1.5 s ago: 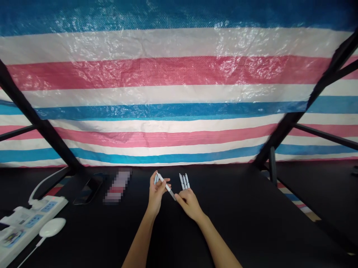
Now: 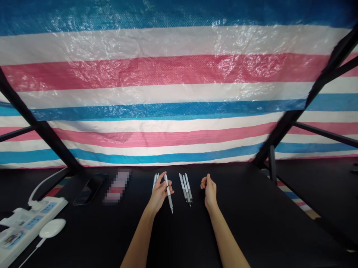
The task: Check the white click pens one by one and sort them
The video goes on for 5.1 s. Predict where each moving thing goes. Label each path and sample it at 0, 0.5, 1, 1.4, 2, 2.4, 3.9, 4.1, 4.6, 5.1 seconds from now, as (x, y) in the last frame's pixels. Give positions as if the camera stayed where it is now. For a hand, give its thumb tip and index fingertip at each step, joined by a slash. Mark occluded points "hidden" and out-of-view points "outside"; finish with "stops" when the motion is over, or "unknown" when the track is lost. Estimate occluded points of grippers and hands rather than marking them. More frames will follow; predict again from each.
white click pen with grey grip: (169, 193) (169, 193) (168, 192) (165, 193) (165, 192) (163, 193) (158, 188) stops
left hand: (168, 180)/(166, 171) (167, 180)/(165, 170) (166, 180)/(164, 170) (163, 180)/(161, 172) (164, 179)/(162, 170) (164, 179)/(163, 171) (159, 187)/(163, 177) (160, 187)/(164, 178) (161, 186)/(164, 178) (162, 184)/(163, 175)
right hand: (209, 173)/(203, 182) (208, 173)/(202, 182) (209, 173)/(203, 182) (206, 172)/(202, 180) (206, 172)/(201, 180) (205, 172)/(200, 180) (196, 175)/(195, 185) (196, 175)/(195, 186) (188, 185)/(188, 184) (193, 185)/(194, 188)

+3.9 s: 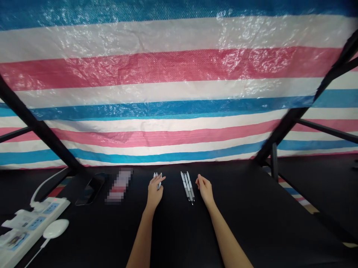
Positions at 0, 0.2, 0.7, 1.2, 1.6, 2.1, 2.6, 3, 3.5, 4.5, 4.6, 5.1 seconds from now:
white click pen with grey grip: (191, 186) (191, 186) (190, 185) (194, 185) (186, 182) (179, 183) (179, 177) (178, 177) (177, 178) (179, 180) stops
left hand: (162, 186)/(165, 176) (162, 186)/(166, 177) (163, 185)/(166, 177) (164, 183)/(165, 174) (175, 188)/(177, 176) (173, 179)/(171, 181) (167, 176)/(166, 178) (165, 178)/(165, 178) (164, 178)/(165, 179) (167, 180)/(167, 181) (169, 181)/(168, 179) (172, 180)/(169, 179)
right hand: (198, 174)/(197, 184) (198, 174)/(197, 185) (190, 184)/(190, 182) (195, 184)/(196, 187) (189, 180)/(190, 187) (179, 179)/(183, 188) (186, 177)/(187, 177) (186, 176)/(186, 174) (183, 177)/(183, 176) (184, 179)/(184, 180) stops

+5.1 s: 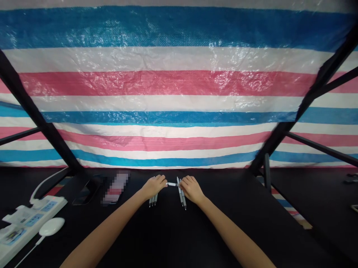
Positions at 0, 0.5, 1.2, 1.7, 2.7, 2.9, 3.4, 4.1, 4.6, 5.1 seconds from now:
left hand: (167, 185)/(164, 184) (166, 186)/(164, 186) (161, 183)/(161, 183) (159, 184)/(159, 184) (165, 185)/(165, 186) (167, 186)/(165, 186) (167, 186)/(165, 187) (167, 186)/(167, 186) (169, 183)/(171, 184) (171, 183)/(173, 183)
right hand: (180, 185)/(181, 186) (182, 184)/(181, 186) (187, 183)/(187, 186) (190, 183)/(189, 186) (184, 184)/(184, 186) (181, 186)/(181, 187) (180, 185)/(177, 183) (176, 186)/(176, 187) (178, 183)/(177, 187) (180, 185)/(179, 184)

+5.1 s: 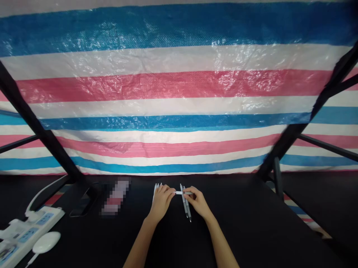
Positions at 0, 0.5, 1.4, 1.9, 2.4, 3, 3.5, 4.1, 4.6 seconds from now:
white click pen with grey grip: (181, 193) (180, 194) (179, 195) (179, 195) (178, 196) (178, 197) (169, 197) (167, 201) (164, 198)
left hand: (174, 192)/(176, 192) (171, 193)/(174, 193) (170, 195)/(173, 195) (171, 195)/(173, 196) (171, 195)/(174, 196) (170, 195)/(173, 198) (161, 187)/(155, 180) (164, 188)/(159, 181) (160, 187)/(155, 180)
right hand: (184, 194)/(182, 193) (186, 194)/(185, 192) (189, 194)/(189, 196) (188, 194)/(188, 198) (188, 193)/(189, 199) (185, 194)/(192, 205) (176, 203)/(177, 212) (193, 187)/(189, 198) (205, 184)/(199, 192)

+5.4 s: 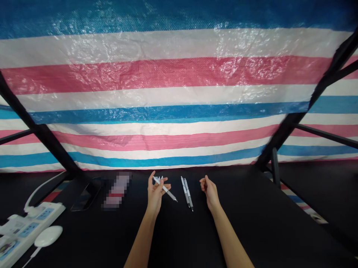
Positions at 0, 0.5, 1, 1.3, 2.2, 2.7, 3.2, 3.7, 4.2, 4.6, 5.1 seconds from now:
left hand: (163, 178)/(155, 171) (162, 178)/(156, 173) (161, 178)/(156, 173) (162, 178)/(156, 173) (167, 187)/(168, 175) (163, 188)/(163, 178) (162, 187)/(164, 182) (164, 186)/(164, 180) (173, 186)/(175, 181) (173, 186)/(175, 186) (169, 184)/(172, 187)
right hand: (205, 174)/(200, 182) (205, 174)/(200, 182) (205, 174)/(200, 182) (205, 174)/(200, 182) (203, 175)/(199, 182) (200, 176)/(197, 185) (182, 193)/(187, 194) (185, 189)/(185, 193) (191, 182)/(193, 194) (190, 183)/(198, 195) (188, 182)/(196, 195)

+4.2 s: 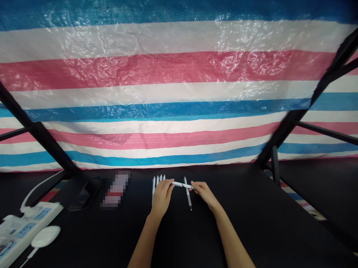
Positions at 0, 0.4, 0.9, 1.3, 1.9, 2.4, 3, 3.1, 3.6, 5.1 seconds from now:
white click pen with grey grip: (182, 185) (183, 187) (181, 188) (177, 190) (181, 185) (181, 185) (182, 184) (182, 185) (179, 184) (171, 181)
left hand: (172, 185)/(175, 180) (172, 185)/(174, 185) (168, 183)/(172, 186) (166, 182)/(168, 192) (168, 183)/(172, 180) (168, 182)/(171, 186) (169, 183)/(172, 182) (169, 183)/(172, 185) (163, 179)/(167, 185) (152, 178)/(156, 180)
right hand: (191, 181)/(192, 193) (190, 181)/(198, 193) (188, 181)/(196, 193) (186, 183)/(191, 197) (193, 180)/(199, 191) (191, 180)/(197, 193) (192, 180)/(198, 192) (192, 179)/(197, 193) (188, 185)/(189, 184) (194, 181)/(194, 182)

